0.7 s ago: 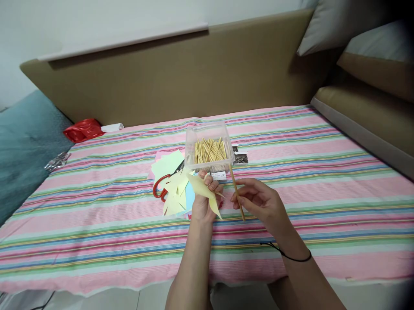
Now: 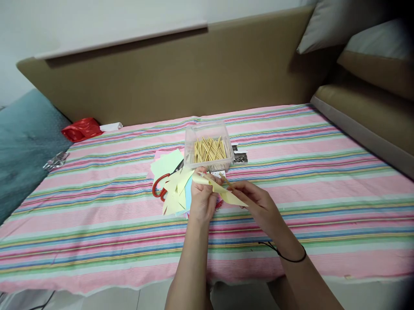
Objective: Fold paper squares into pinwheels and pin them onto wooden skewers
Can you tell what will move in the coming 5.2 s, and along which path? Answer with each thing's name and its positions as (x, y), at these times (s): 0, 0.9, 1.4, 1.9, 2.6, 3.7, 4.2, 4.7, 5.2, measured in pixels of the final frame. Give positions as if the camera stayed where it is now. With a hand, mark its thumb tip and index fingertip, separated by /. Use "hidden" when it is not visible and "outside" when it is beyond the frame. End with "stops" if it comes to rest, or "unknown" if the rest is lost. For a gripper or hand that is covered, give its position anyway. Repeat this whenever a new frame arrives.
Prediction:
yellow paper pinwheel: (220, 189) (217, 194) (214, 193) (212, 195) (210, 200) (223, 163) (228, 163) (234, 159) (229, 157)
wooden skewer: (230, 184) (223, 189) (223, 190) (228, 194) (226, 196) (231, 190) (230, 188) (234, 183) (231, 181)
left hand: (215, 183)/(204, 171) (215, 185)/(205, 172) (212, 182)/(203, 172) (209, 180)/(203, 174) (205, 178)/(202, 174) (218, 173)/(208, 169) (220, 173)/(216, 173) (225, 174)/(225, 181) (235, 180)/(231, 182)
right hand: (234, 191)/(229, 191) (230, 194)/(227, 194) (229, 195)/(227, 195) (228, 197)/(226, 199) (226, 199)/(226, 203) (230, 195)/(228, 202) (228, 197)/(227, 202) (231, 192)/(231, 199) (231, 193)/(228, 195)

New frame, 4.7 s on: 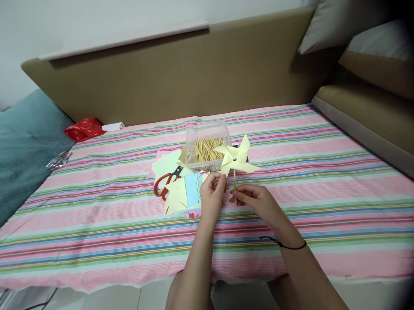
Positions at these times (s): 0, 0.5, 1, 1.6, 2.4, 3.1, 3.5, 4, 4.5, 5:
yellow paper pinwheel: (235, 159) (230, 157) (219, 152) (227, 152) (226, 154) (227, 154) (224, 153) (222, 154) (226, 152) (220, 149)
wooden skewer: (235, 183) (232, 180) (225, 179) (232, 176) (231, 182) (231, 175) (231, 175) (230, 176) (231, 174) (226, 172)
left hand: (226, 174)/(226, 181) (237, 180)/(232, 181) (227, 175)/(222, 173) (223, 173)/(222, 173) (227, 175)/(227, 180) (220, 174)/(221, 177) (213, 172)/(214, 175) (209, 171)/(210, 175) (226, 173)/(223, 175) (231, 176)/(226, 174)

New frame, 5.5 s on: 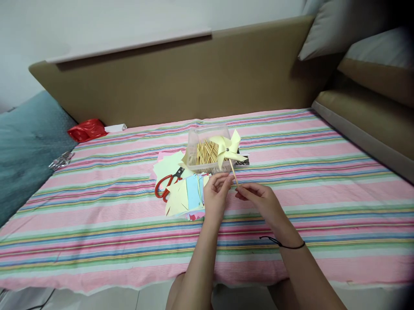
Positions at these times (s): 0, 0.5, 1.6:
yellow paper pinwheel: (228, 150) (262, 149) (259, 159)
wooden skewer: (234, 172) (264, 167) (262, 175)
left hand: (232, 178)/(229, 176) (234, 179)/(231, 178) (242, 185)/(240, 182)
right hand: (238, 187)/(236, 191) (264, 178)/(263, 182) (267, 185)/(268, 188)

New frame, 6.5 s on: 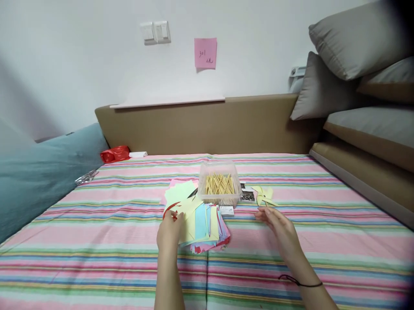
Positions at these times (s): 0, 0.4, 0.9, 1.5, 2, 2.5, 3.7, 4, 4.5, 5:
yellow paper square with slits: hidden (178, 196) (252, 221) (264, 210) (246, 210) (247, 219) (245, 218) (244, 217) (242, 216) (246, 219)
right hand: (266, 209)/(260, 209) (277, 207)/(271, 208) (275, 206)/(251, 208) (266, 218)/(267, 219) (265, 211)/(269, 192) (260, 210)/(258, 208) (258, 216)/(250, 212) (254, 217)/(246, 212) (253, 217)/(247, 214) (250, 215)/(257, 206)

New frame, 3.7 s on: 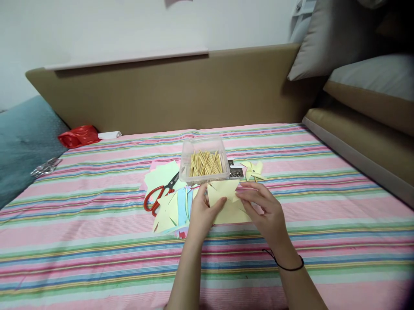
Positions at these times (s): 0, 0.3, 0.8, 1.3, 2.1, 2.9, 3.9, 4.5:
yellow paper square with slits: (229, 202) (228, 202) (227, 201) (230, 203) (230, 202) (230, 202) (234, 204) (235, 220)
left hand: (227, 197)/(218, 185) (229, 197)/(220, 186) (228, 198)/(216, 184) (230, 200)/(215, 183) (232, 200)/(216, 183) (231, 199)/(215, 184) (211, 187)/(219, 190) (231, 209)/(229, 195)
right hand: (244, 199)/(235, 196) (240, 200)/(231, 197) (238, 201)/(231, 199) (235, 199)/(243, 187) (235, 198)/(244, 186) (235, 197)/(244, 186) (238, 202)/(243, 187) (237, 208)/(239, 192)

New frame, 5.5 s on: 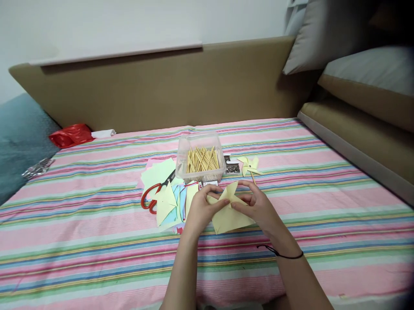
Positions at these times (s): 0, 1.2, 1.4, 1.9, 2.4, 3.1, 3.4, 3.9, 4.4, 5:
yellow paper square with slits: (230, 211) (230, 210) (230, 210) (230, 210) (230, 210) (231, 209) (231, 203) stops
left hand: (230, 200)/(223, 193) (228, 201)/(221, 190) (228, 200)/(222, 190) (228, 200)/(221, 190) (228, 201)/(221, 189) (231, 201)/(220, 186) (233, 198)/(217, 181) stops

